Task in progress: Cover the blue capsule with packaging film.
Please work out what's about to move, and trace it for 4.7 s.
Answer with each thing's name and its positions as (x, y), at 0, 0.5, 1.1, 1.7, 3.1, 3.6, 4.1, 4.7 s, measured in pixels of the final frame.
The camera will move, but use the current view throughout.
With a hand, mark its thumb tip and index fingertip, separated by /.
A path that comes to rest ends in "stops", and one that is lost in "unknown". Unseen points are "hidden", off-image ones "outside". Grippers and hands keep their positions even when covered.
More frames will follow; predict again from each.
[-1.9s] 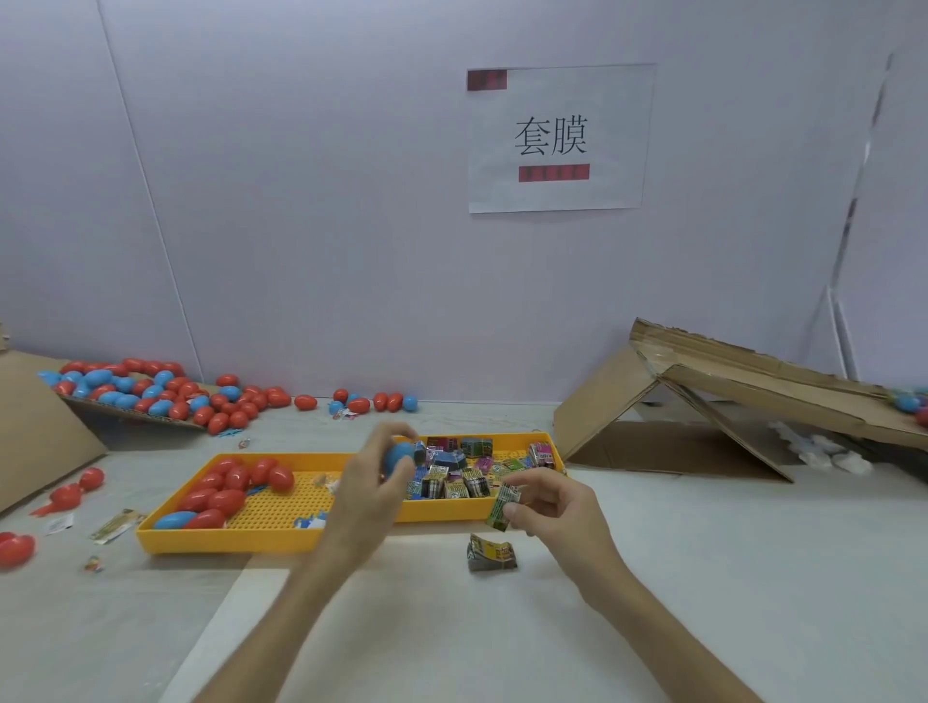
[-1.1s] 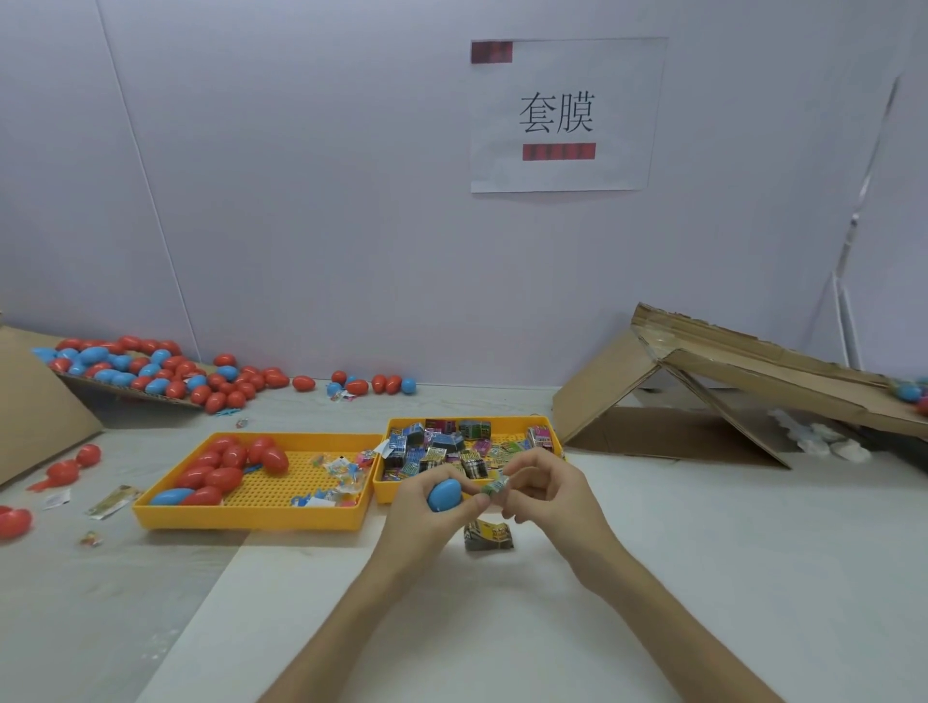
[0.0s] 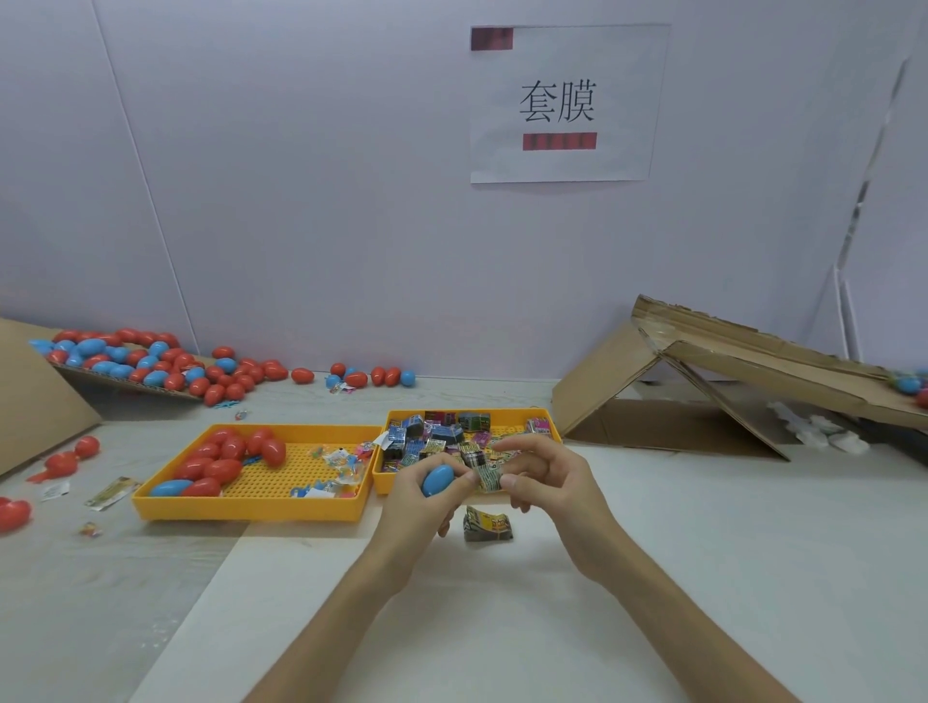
blue egg-shaped capsule: (438, 480) (447, 488) (448, 492) (464, 499) (455, 498) (467, 488) (473, 498) (489, 510)
green printed film sleeve: (490, 477) (490, 493) (489, 489) (496, 491) (491, 482) (503, 467) (510, 465) (522, 463)
left hand: (478, 470)/(476, 483) (479, 484)/(484, 470) (477, 486)/(491, 462) (514, 505)/(496, 495) (492, 495)/(489, 508) (500, 487)/(502, 475) (476, 476)/(501, 471) (503, 482)/(520, 468)
right hand: (502, 482)/(492, 449) (501, 488)/(482, 463) (478, 501)/(478, 462) (509, 486)/(502, 458) (507, 473)/(505, 463) (511, 462)/(520, 451) (518, 462)/(530, 458) (531, 454)/(542, 449)

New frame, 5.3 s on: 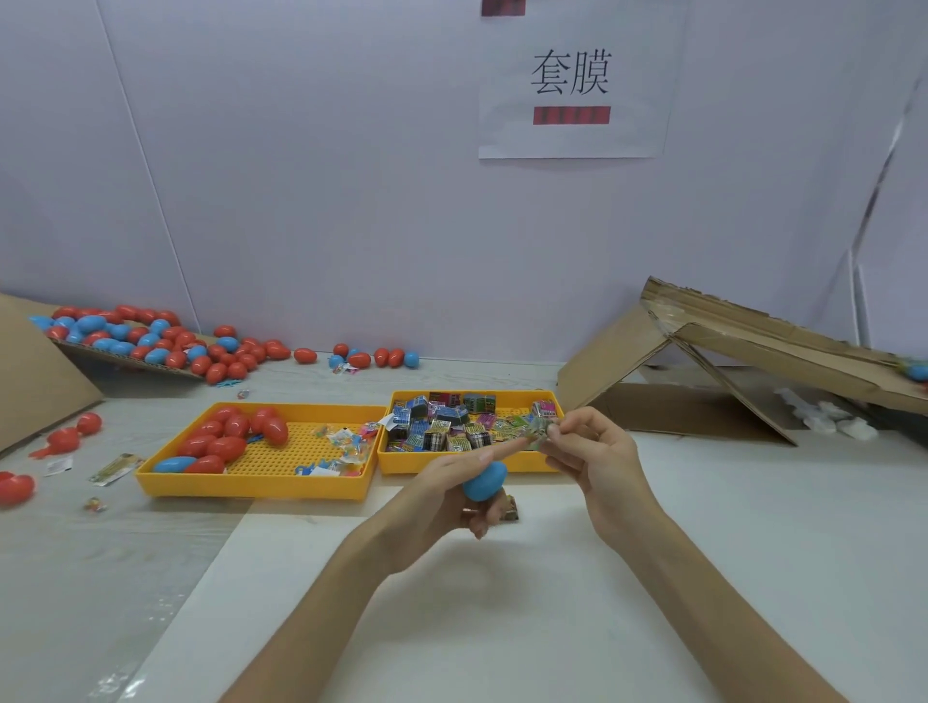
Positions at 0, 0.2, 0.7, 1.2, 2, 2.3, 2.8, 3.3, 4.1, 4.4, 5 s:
blue egg-shaped capsule: (484, 481) (472, 463) (471, 467) (482, 469) (488, 464) (493, 459) stops
green printed film sleeve: (539, 428) (542, 437) (503, 448) (499, 454) (496, 457) (500, 453) stops
left hand: (499, 451)/(530, 439) (484, 434)/(508, 438) (481, 452)/(493, 452) (488, 445)/(501, 456) (497, 466)/(505, 453) (498, 461)/(503, 443) (497, 456)/(495, 448) (498, 454)/(487, 448) stops
right hand: (544, 431)/(561, 431) (545, 431)/(557, 431) (531, 447)/(513, 433) (521, 456)/(501, 435) (508, 454)/(513, 431) (513, 448)/(518, 427) (511, 451)/(517, 433) (511, 449)/(520, 433) (506, 455)/(517, 436) stops

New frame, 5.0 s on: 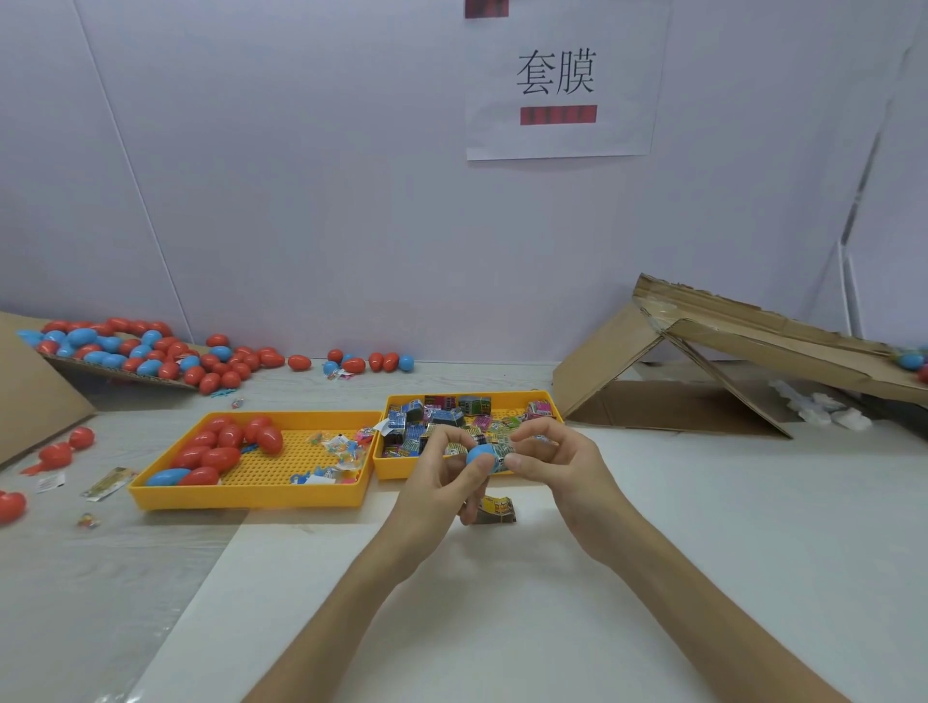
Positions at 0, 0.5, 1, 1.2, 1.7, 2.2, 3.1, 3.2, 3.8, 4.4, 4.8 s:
left hand: (491, 454)/(478, 450) (488, 447)/(477, 446) (490, 451)/(474, 446) (488, 452)/(475, 449) (490, 452)/(478, 446) (487, 451)/(487, 438) (492, 458)/(505, 445) (493, 461)/(502, 447) (480, 451)/(498, 433) (479, 439)/(499, 428) (475, 439)/(496, 431)
right hand: (501, 462)/(510, 443) (506, 453)/(514, 437) (502, 463)/(510, 440) (497, 463)/(512, 446) (494, 464)/(512, 431) (488, 466)/(501, 420) (482, 480)/(477, 452) (486, 479)/(479, 448) (492, 450)/(480, 453) (500, 444)/(480, 439) (495, 453)/(491, 437)

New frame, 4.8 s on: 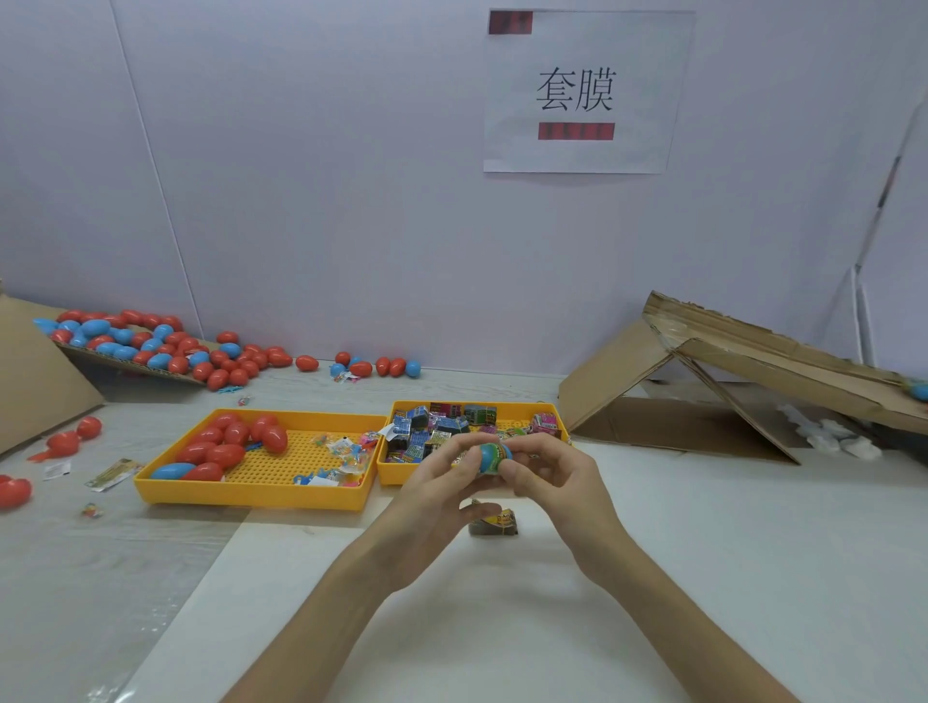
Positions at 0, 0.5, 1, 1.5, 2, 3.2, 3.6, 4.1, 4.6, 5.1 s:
blue egg-shaped capsule: (492, 459) (496, 462) (501, 470) (506, 476) (503, 477) (500, 485) (485, 459) (485, 464) (495, 458) (494, 460)
green printed film sleeve: (493, 458) (498, 457) (502, 467) (506, 472) (503, 473) (500, 477) (488, 459) (484, 464) (494, 458) (492, 460)
left hand: (481, 449)/(503, 442) (486, 458)/(497, 439) (499, 467)/(496, 439) (508, 486)/(498, 444) (510, 493)/(499, 445) (517, 503)/(501, 449) (470, 444)/(489, 441) (468, 446)/(485, 453) (480, 455)/(485, 456) (473, 447)/(480, 467)

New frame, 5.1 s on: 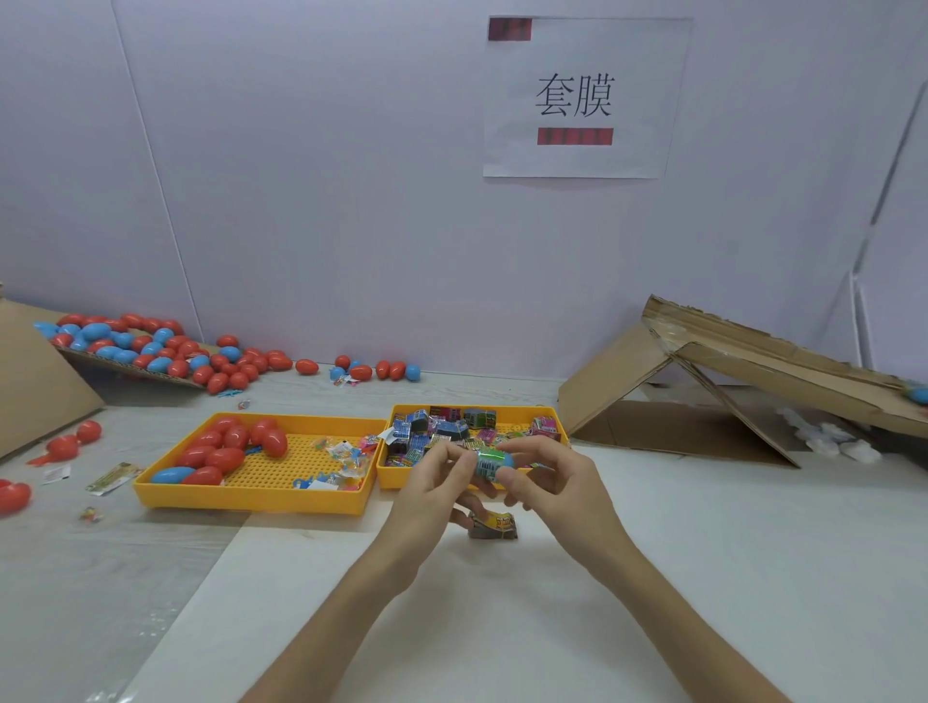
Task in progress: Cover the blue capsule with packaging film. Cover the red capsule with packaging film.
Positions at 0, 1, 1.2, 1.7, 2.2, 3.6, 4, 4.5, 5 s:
blue egg-shaped capsule: (493, 464) (491, 473) (495, 468) (498, 468) (501, 470) (598, 314) hidden hidden hidden
green printed film sleeve: (492, 464) (491, 473) (497, 468) (503, 468) (507, 470) (596, 317) hidden hidden hidden
bundle of printed film sleeves: (493, 526) (493, 526) (493, 526) (493, 526) (493, 526) (492, 527) (478, 494) stops
left hand: (473, 451)/(479, 471) (470, 451)/(469, 482) (478, 458)/(478, 455) (486, 473)/(479, 467) (488, 478)/(480, 471) (493, 519)/(512, 506) (485, 496)/(482, 470) (483, 481)/(476, 465) (485, 481)/(478, 471)
right hand: (496, 471)/(498, 448) (491, 479)/(486, 458) (505, 464)/(492, 452) (513, 464)/(507, 460) (515, 458)/(511, 468) (600, 324)/(583, 325) (532, 469)/(514, 452) (503, 492)/(491, 482) (498, 501)/(504, 502)

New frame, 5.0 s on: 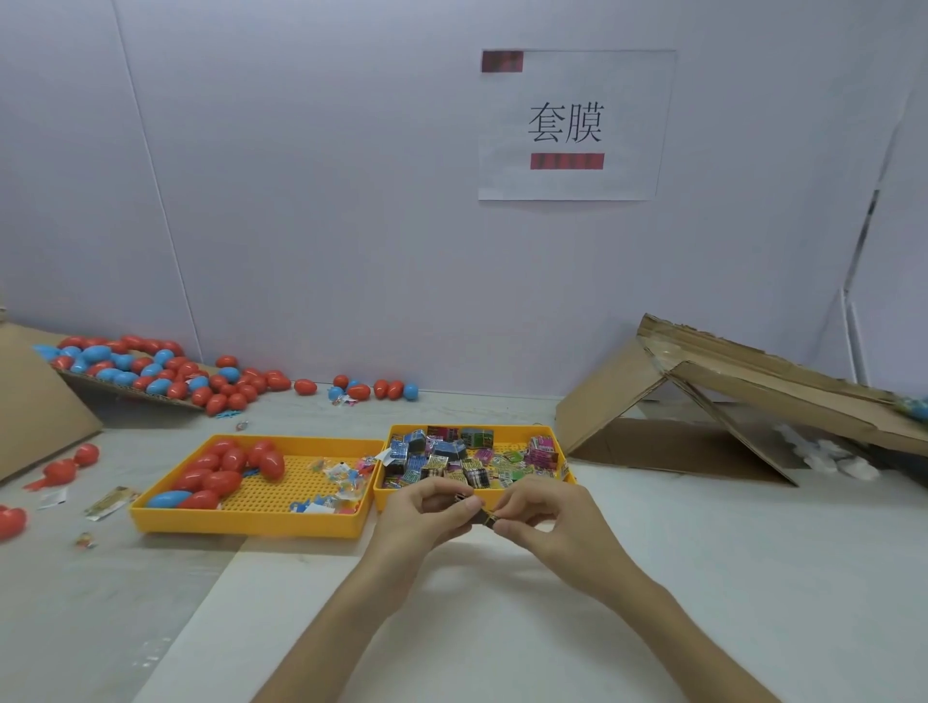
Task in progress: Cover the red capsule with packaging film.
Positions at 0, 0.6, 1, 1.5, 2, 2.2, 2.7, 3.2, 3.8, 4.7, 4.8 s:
bundle of printed film sleeves: (477, 512) (478, 506) (478, 497) (497, 556) stops
yellow printed film sleeve: hidden hidden (518, 472) (518, 483) (515, 479) (515, 486) (518, 498) (516, 508) (510, 491) (495, 491) (495, 494)
red egg-shaped capsule: hidden hidden hidden hidden hidden hidden hidden (327, 431) (464, 505) (455, 507) (457, 510)
blue egg-shaped capsule: (168, 499) (168, 499) (168, 499) (168, 499) (168, 499) (168, 499) (219, 502) (265, 505) stops
left hand: (482, 503)/(475, 493) (473, 498)/(471, 493) (472, 489)/(472, 486) (478, 508)/(481, 506) (307, 442)/(267, 427) (290, 454)/(238, 446) (306, 458)/(266, 460) (332, 425)/(334, 417) (493, 493)/(503, 492) (488, 501)/(480, 509) (492, 501)/(480, 512)
right hand: (495, 523)/(501, 524) (494, 515)/(498, 499) (538, 463)/(537, 467) (529, 479)/(527, 471) (528, 482)/(529, 475) (524, 485)/(525, 481) (524, 490)/(525, 485) (521, 495)/(523, 492) (514, 500)/(512, 467) (505, 503)/(506, 494) (503, 502)/(503, 490)

